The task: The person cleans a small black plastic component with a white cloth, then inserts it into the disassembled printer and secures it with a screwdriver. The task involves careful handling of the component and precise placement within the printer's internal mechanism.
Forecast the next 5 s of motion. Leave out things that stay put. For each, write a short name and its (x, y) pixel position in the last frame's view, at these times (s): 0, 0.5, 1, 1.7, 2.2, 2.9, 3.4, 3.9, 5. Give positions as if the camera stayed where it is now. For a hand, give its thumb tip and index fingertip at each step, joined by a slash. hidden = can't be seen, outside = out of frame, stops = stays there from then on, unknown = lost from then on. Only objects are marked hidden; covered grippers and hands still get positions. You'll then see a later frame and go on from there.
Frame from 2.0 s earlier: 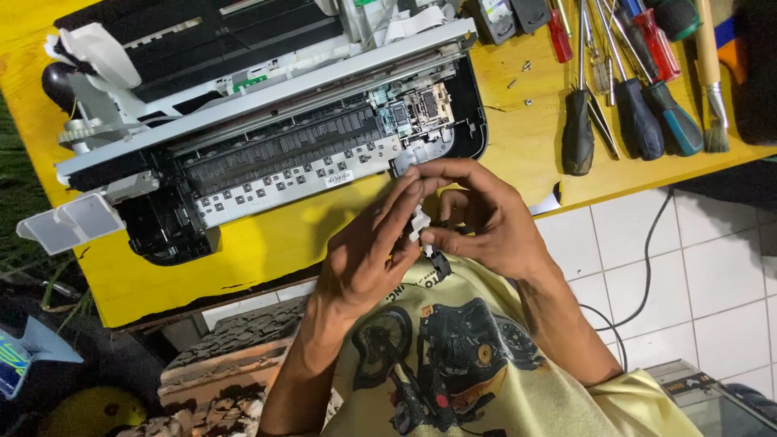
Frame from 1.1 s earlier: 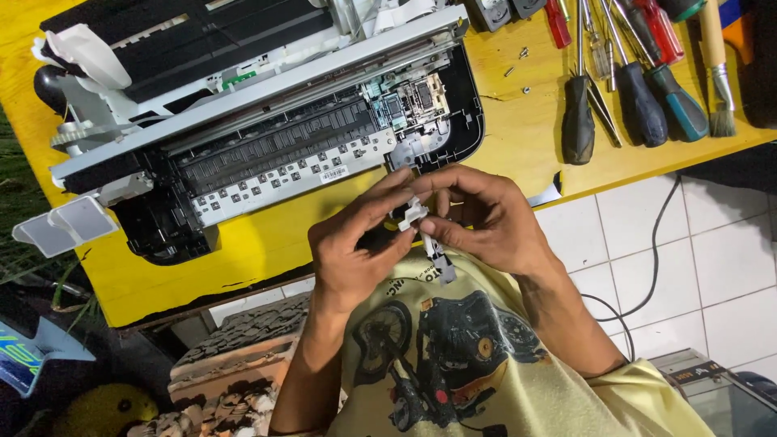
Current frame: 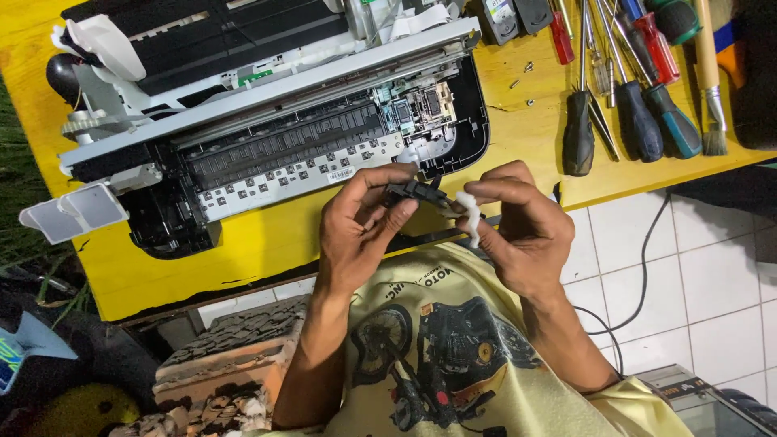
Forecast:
black plastic bracket: (420, 193) (425, 202) (414, 187) (434, 208) (437, 208) (433, 202) (431, 205) (432, 208) (431, 214)
white plastic lever: (469, 214) (471, 204) (527, 194) (507, 220) (477, 217) (471, 209) (457, 202) (451, 208) (441, 223)
left hand: (414, 204)/(408, 175) (432, 216)/(430, 186) (419, 199)/(399, 176) (417, 209)/(432, 169) (422, 215)/(436, 178) (419, 203)/(430, 159) (421, 207)/(440, 179) (421, 209)/(446, 192) (427, 214)/(450, 201)
right hand: (453, 218)/(470, 184) (463, 203)/(472, 189) (524, 193)/(521, 176) (494, 218)/(502, 212) (485, 211)/(492, 208) (474, 201)/(482, 196) (466, 192)/(468, 178) (452, 203)/(463, 188) (448, 217)/(456, 202)

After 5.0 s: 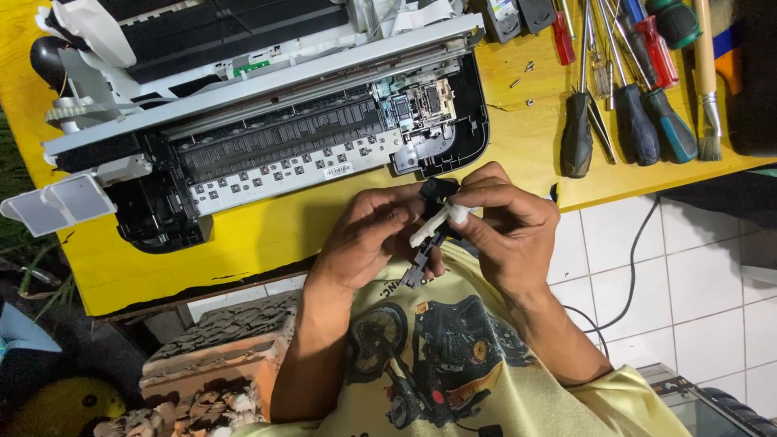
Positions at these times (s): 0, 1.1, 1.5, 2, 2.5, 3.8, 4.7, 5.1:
black plastic bracket: (430, 211) (438, 202) (440, 205) (435, 210) (447, 193) (458, 197) (432, 180) (445, 181)
white plastic lever: (439, 221) (458, 212) (460, 220) (450, 236) (464, 212) (477, 213) (470, 199) (473, 198)
left hand: (427, 212)/(449, 198) (431, 237)/(437, 176) (441, 248)/(444, 167) (429, 237)/(438, 181) (435, 225)/(455, 192) (434, 246)/(450, 207) (424, 229)/(417, 188) (431, 232)/(429, 191)
right hand: (446, 214)/(455, 200) (463, 201)/(476, 174) (467, 207)/(475, 202) (454, 226)/(463, 228) (482, 194)/(478, 190) (493, 202)/(503, 202) (480, 199)/(492, 180) (481, 196)/(492, 184)

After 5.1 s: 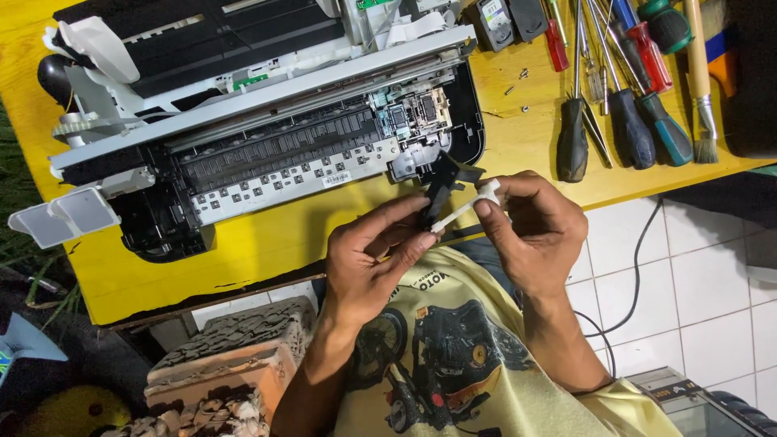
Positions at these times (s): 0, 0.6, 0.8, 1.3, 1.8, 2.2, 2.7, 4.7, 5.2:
black plastic bracket: (441, 189) (443, 194) (448, 201) (464, 211) (450, 199) (449, 195) (451, 198) (425, 181) (428, 182)
white plastic lever: (469, 205) (479, 213) (483, 229) (489, 239) (486, 237) (478, 232) (475, 238) (442, 191) (442, 199)
left hand: (428, 239)/(425, 199) (432, 240)/(430, 202) (433, 247)/(437, 209) (437, 253)/(453, 222) (429, 253)/(448, 207) (438, 249)/(440, 204) (437, 246)/(438, 202) (416, 217)/(429, 200) (416, 221)/(433, 204)
right hand: (477, 204)/(487, 191) (486, 211)/(501, 200) (492, 215)/(503, 215) (506, 237)/(505, 234) (517, 247)/(522, 249) (487, 250)/(509, 254) (493, 261)/(494, 248) unknown

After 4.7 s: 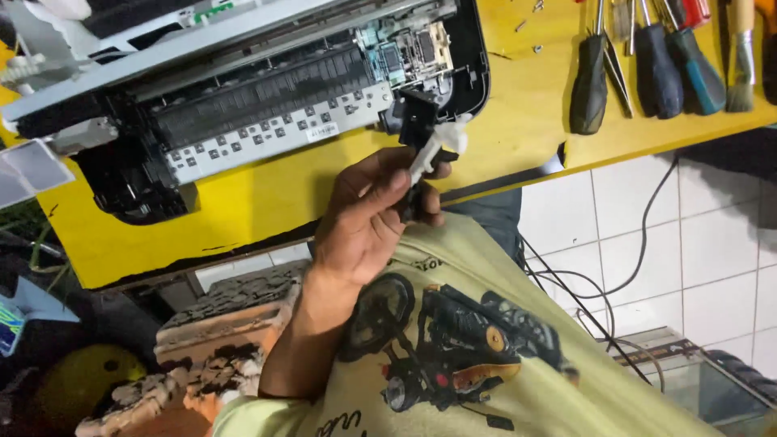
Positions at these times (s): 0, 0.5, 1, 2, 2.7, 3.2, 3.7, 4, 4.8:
black plastic bracket: (418, 134) (421, 135) (424, 137) (415, 138) (412, 146) (423, 149) (403, 143) (403, 160) (403, 169)
white plastic lever: (437, 144) (436, 154) (443, 151) (449, 161) (447, 171) (454, 170) (421, 180) (431, 196) (426, 195)
left hand: (406, 175)/(422, 155) (407, 179)/(427, 160) (413, 181)/(432, 163) (420, 175)/(411, 116) (414, 178)/(413, 113) (423, 177)/(425, 136) (415, 181)/(400, 109) (424, 200)/(418, 129) (428, 194)/(412, 137)

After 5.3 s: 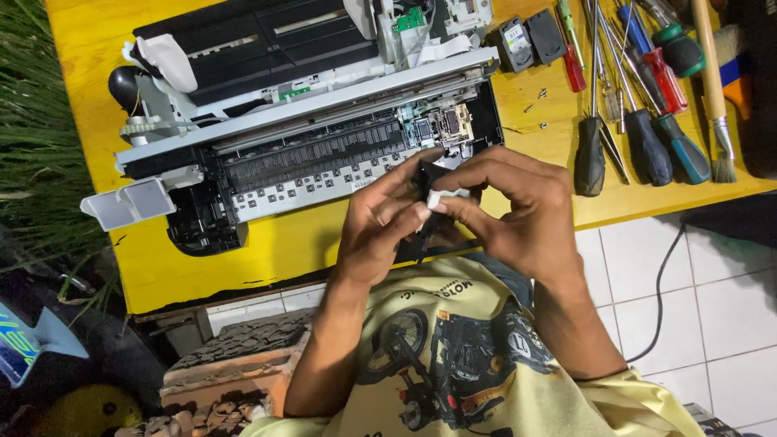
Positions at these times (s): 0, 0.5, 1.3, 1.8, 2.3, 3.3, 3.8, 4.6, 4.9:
black plastic bracket: (425, 194) (435, 188) (440, 202) (411, 243) (419, 264) (440, 174) (451, 183) (443, 203) (428, 193)
white plastic lever: (441, 200) (448, 210) (446, 227) (422, 266) (408, 277) (468, 188) (476, 195) (441, 196) (448, 193)
left hand: (429, 207)/(433, 149) (448, 220)/(439, 171) (440, 229)/(454, 178) (406, 271)/(454, 238) (385, 264)/(449, 254) (432, 188)/(437, 156) (445, 210)/(432, 163) (432, 212)/(431, 200) (431, 201)/(432, 189)
right hand: (430, 193)/(436, 183) (454, 203)/(456, 190) (454, 226)/(467, 224) (421, 301)/(438, 266) (413, 312)/(433, 284) (430, 208)/(457, 144) (445, 216)/(461, 166) (446, 226)/(454, 191) (454, 203)/(453, 191)

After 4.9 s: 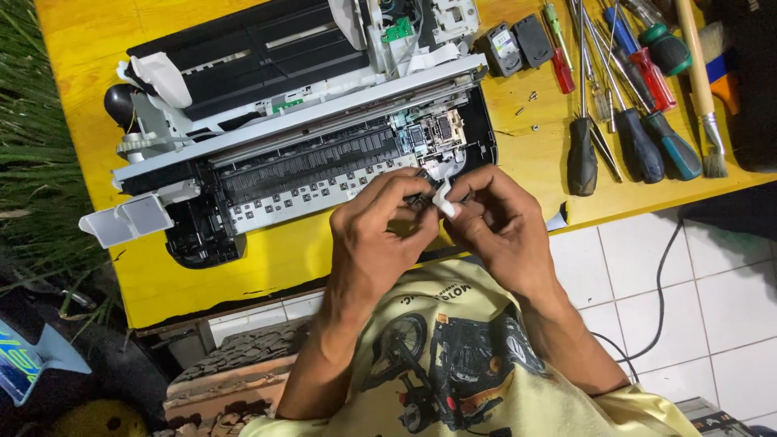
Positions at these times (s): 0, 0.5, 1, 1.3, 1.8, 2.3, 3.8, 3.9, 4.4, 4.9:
black plastic bracket: (424, 200) (426, 205) (430, 205) (434, 222) (431, 232) (428, 233) (438, 221) (435, 215) (432, 203) (430, 203)
white plastic lever: (443, 200) (446, 197) (446, 207) (437, 232) (442, 243) (441, 244) (424, 217) (422, 209) (438, 200) (428, 200)
left hand: (427, 208)/(427, 197) (427, 217)/(429, 207) (426, 221)/(427, 208) (429, 228)/(421, 219) (444, 248)/(436, 235) (447, 246)/(437, 236) (430, 222)/(404, 188) (431, 222)/(410, 180) (417, 222)/(416, 176) (425, 229)/(415, 171)
right hand: (450, 209)/(448, 198) (452, 206)/(453, 200) (450, 216)/(456, 194) (440, 233)/(451, 201) (451, 241)/(464, 228) (455, 237)/(467, 232) (443, 236)/(449, 215) (441, 236)/(447, 211) (461, 223)/(443, 206) (444, 220)/(442, 209)

